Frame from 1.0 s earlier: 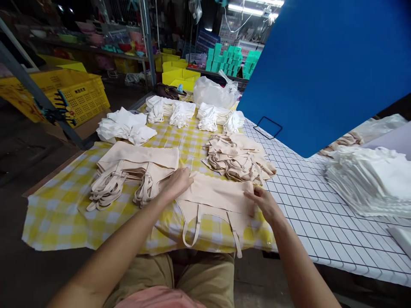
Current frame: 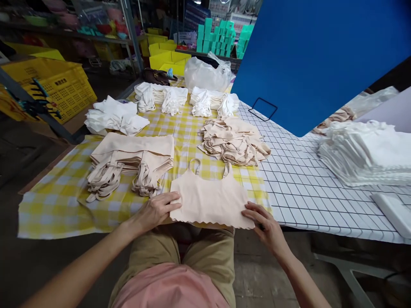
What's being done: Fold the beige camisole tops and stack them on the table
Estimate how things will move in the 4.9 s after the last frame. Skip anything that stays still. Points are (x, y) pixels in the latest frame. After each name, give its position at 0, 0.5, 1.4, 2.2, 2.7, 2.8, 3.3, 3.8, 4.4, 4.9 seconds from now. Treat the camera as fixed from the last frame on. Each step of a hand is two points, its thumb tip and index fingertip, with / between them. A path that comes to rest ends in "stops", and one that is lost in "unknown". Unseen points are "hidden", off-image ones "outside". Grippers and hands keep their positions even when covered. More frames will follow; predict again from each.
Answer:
beige camisole top: (210, 198) (220, 190) (94, 131) (135, 152) (139, 148) (131, 149) stops
beige camisole top: hidden hidden hidden hidden hidden hidden (233, 130) (226, 157) (246, 194) (214, 178)
left hand: (167, 206)/(182, 206) (167, 175)/(175, 174) (4, 91)/(43, 112) (108, 139)/(108, 146) (118, 135)/(114, 128) (128, 141)/(128, 133) (163, 157)/(167, 144) (214, 163)/(216, 167) (241, 199)/(243, 186) (196, 138)/(206, 128)
right hand: (252, 220)/(243, 214) (266, 189)/(260, 188) (166, 98)/(176, 116) (169, 140)/(171, 146) (166, 139)/(166, 133) (160, 145)/(157, 137) (229, 134)/(229, 134) (246, 135)/(242, 144) (261, 143)/(256, 147) (230, 184)/(221, 184)

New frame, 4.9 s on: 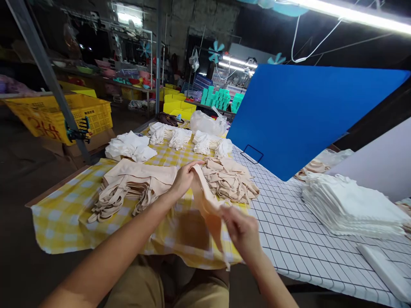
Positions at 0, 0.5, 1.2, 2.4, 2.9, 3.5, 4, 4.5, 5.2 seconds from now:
beige camisole top: (209, 208) (194, 199) (198, 199) (226, 218) (218, 208) (217, 235) (207, 217) (205, 217) (211, 218)
left hand: (198, 172)/(206, 166) (201, 177)/(209, 166) (189, 187)/(203, 166) (187, 185)/(183, 186) (182, 176)/(163, 169) (180, 194)/(169, 195) (186, 194)/(187, 191) (183, 221)/(185, 205) (197, 219)/(198, 203)
right hand: (222, 213)/(215, 213) (222, 183)/(211, 188) (228, 178)/(227, 185) unknown

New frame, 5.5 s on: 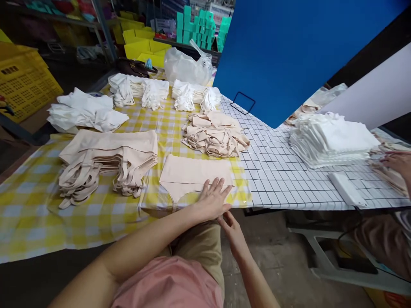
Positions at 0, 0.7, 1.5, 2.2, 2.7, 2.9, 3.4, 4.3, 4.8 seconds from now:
left hand: (229, 205)/(229, 186) (232, 207)/(229, 186) (233, 203)/(231, 189) (220, 196)/(219, 202) (210, 183)/(211, 184) (210, 181)/(212, 182) (211, 179)/(211, 180) (211, 180)/(211, 182) (178, 185)/(186, 176)
right hand: (219, 216)/(216, 213) (268, 241)/(258, 224) (263, 200)/(257, 205) (226, 201)/(221, 199) (219, 181)/(218, 184) (217, 179)/(216, 182) (213, 177)/(210, 179) (216, 182)/(219, 184) (220, 228)/(222, 221)

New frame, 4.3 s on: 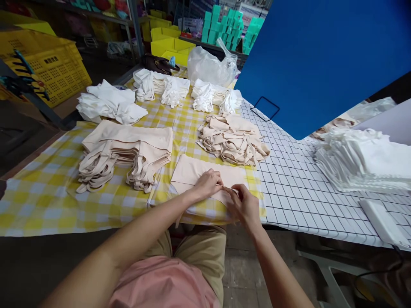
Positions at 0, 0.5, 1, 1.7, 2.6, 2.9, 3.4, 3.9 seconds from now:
left hand: (222, 186)/(223, 188) (188, 187)/(198, 179) (188, 199)/(195, 187) (189, 200)/(195, 187) (200, 189)/(199, 194) (192, 193)/(189, 200) (192, 186)/(195, 186) (195, 180)/(195, 182)
right hand: (229, 190)/(231, 193) (228, 240)/(231, 233) (173, 233)/(172, 237) (217, 216)/(214, 207) (199, 191)/(199, 204) (194, 199)/(192, 193) (202, 186)/(199, 189) (200, 181)/(201, 188)

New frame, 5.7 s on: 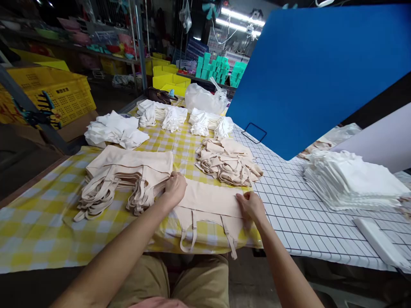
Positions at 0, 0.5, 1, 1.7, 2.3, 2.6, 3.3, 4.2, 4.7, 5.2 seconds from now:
beige camisole top: (211, 203) (218, 192) (211, 216) (210, 221) (102, 214) (76, 170) (131, 158) (119, 164) stops
beige camisole top: hidden hidden hidden hidden hidden hidden hidden (199, 187) (197, 207) (201, 196)
left hand: (184, 183)/(179, 179) (191, 173)/(186, 172) (172, 210)/(175, 217) (166, 221)/(181, 222) (35, 178)/(50, 182) (52, 144)/(67, 147) (110, 148)/(107, 153) (196, 183)/(202, 186) (178, 200)/(179, 184) (197, 170)/(204, 166)
right hand: (239, 193)/(242, 197) (243, 187)/(242, 189) (247, 233)/(245, 234) (248, 242)/(243, 240) (201, 198)/(196, 202) (168, 155)/(174, 169) (171, 153)/(172, 154) (204, 205)/(199, 208) (215, 217)/(213, 223) (225, 187)/(221, 188)

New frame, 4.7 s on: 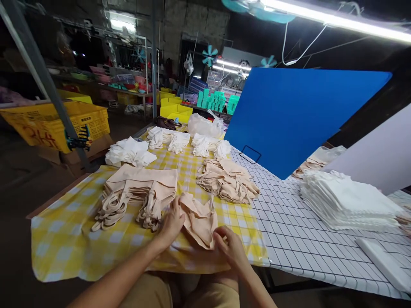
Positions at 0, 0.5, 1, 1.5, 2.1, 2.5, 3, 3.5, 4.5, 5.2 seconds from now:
beige camisole top: (199, 221) (203, 209) (202, 220) (201, 223) (240, 209) (231, 213) (214, 207) (230, 215) (211, 213) (211, 213)
left hand: (182, 214)/(184, 199) (200, 185)/(206, 182) (184, 232)/(190, 213) (195, 218)/(195, 215) (207, 206)/(200, 207) (164, 211)/(167, 201) (187, 190)/(181, 190) (184, 186)/(182, 187) (197, 212)/(200, 196) (225, 226)/(225, 210)
right hand: (216, 230)/(214, 236) (224, 201)/(221, 202) (223, 235)/(220, 235) (206, 217)/(205, 219) (275, 186)/(270, 191) (320, 185)/(305, 192) (251, 195)/(252, 201) (289, 203)/(296, 210) (230, 208)/(227, 200) (232, 217)/(231, 207)

